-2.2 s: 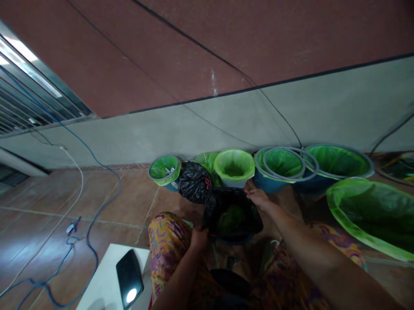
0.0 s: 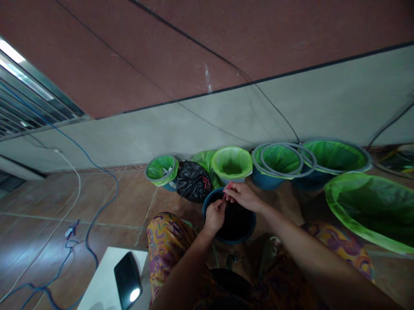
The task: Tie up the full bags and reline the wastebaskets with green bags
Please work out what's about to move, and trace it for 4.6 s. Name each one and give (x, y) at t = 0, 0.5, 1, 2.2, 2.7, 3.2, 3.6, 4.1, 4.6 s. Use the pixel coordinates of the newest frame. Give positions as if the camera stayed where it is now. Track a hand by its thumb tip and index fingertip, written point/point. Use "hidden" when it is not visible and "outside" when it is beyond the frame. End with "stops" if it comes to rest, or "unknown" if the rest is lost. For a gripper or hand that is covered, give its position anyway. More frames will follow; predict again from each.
left hand: (226, 204)/(229, 208) (218, 196)/(219, 199) (232, 210)/(236, 214) (226, 207)/(232, 207) (225, 204)/(227, 205) (223, 205)/(226, 206) (223, 203)/(225, 207) (217, 211)/(218, 215) (227, 196)/(225, 205)
right hand: (224, 190)/(225, 194) (260, 213)/(256, 208) (227, 206)/(230, 213) (235, 203)/(233, 203) (230, 209)/(231, 209) (228, 208)/(224, 209) (231, 199)/(228, 201) (244, 194)/(240, 194) (240, 196)/(236, 198)

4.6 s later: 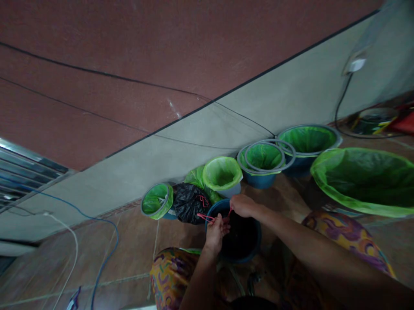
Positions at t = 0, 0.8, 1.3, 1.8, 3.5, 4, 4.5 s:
black trash bag with red drawstring: (237, 235) (238, 237) (238, 235) (238, 239) (237, 235) (236, 245) (213, 245)
left hand: (222, 213)/(225, 222) (228, 217)/(230, 223) (229, 219)/(228, 223) (227, 223)/(229, 221) (233, 243)/(222, 220) (230, 227)/(236, 226) (223, 219)/(213, 204)
right hand: (235, 208)/(233, 211) (231, 226)/(225, 225) (231, 218)/(230, 221) (235, 224)/(232, 226) (240, 225)/(232, 217) (240, 228)/(230, 223) (222, 203)/(216, 196)

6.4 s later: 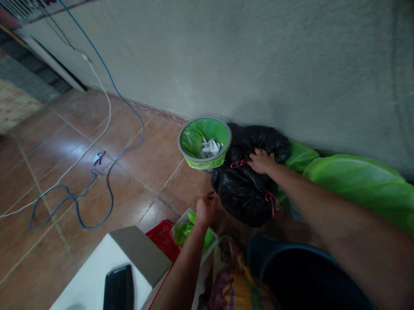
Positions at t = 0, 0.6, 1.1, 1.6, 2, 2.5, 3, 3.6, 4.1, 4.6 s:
green trash bag: (189, 231) (191, 233) (187, 240) (164, 249) hidden hidden hidden hidden hidden hidden
left hand: (215, 199)/(215, 193) (199, 237)/(190, 229) (185, 222)/(190, 221) (167, 226)/(156, 211) (221, 241)/(222, 221) (203, 309)/(217, 283) unknown
right hand: (248, 162)/(249, 158) (265, 228)/(260, 220) (232, 235)/(229, 229) (195, 225)/(196, 214) unknown

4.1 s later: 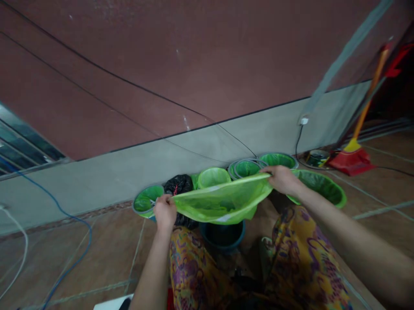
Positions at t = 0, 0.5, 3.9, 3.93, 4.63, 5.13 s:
green trash bag: (223, 202) (220, 211) (226, 229) (225, 230) (222, 228) (221, 232)
left hand: (169, 200)/(172, 197) (171, 228)/(177, 225) (215, 231)/(210, 226) (215, 231)/(210, 225) (207, 239)/(206, 228) (204, 244)/(203, 233)
right hand: (270, 178)/(259, 176) (268, 217)/(255, 214) (222, 212)/(219, 219) (221, 211)/(219, 217) (225, 209)/(225, 213) (229, 225)/(229, 229)

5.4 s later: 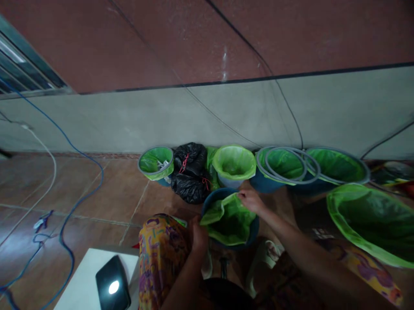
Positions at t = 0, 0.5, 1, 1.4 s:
left hand: (200, 228)/(200, 217) (216, 215)/(215, 203) (219, 203)/(221, 205) (210, 194)/(215, 193)
right hand: (239, 196)/(239, 201) (250, 195)/(246, 198) (257, 195)/(254, 200) (252, 202)/(248, 191)

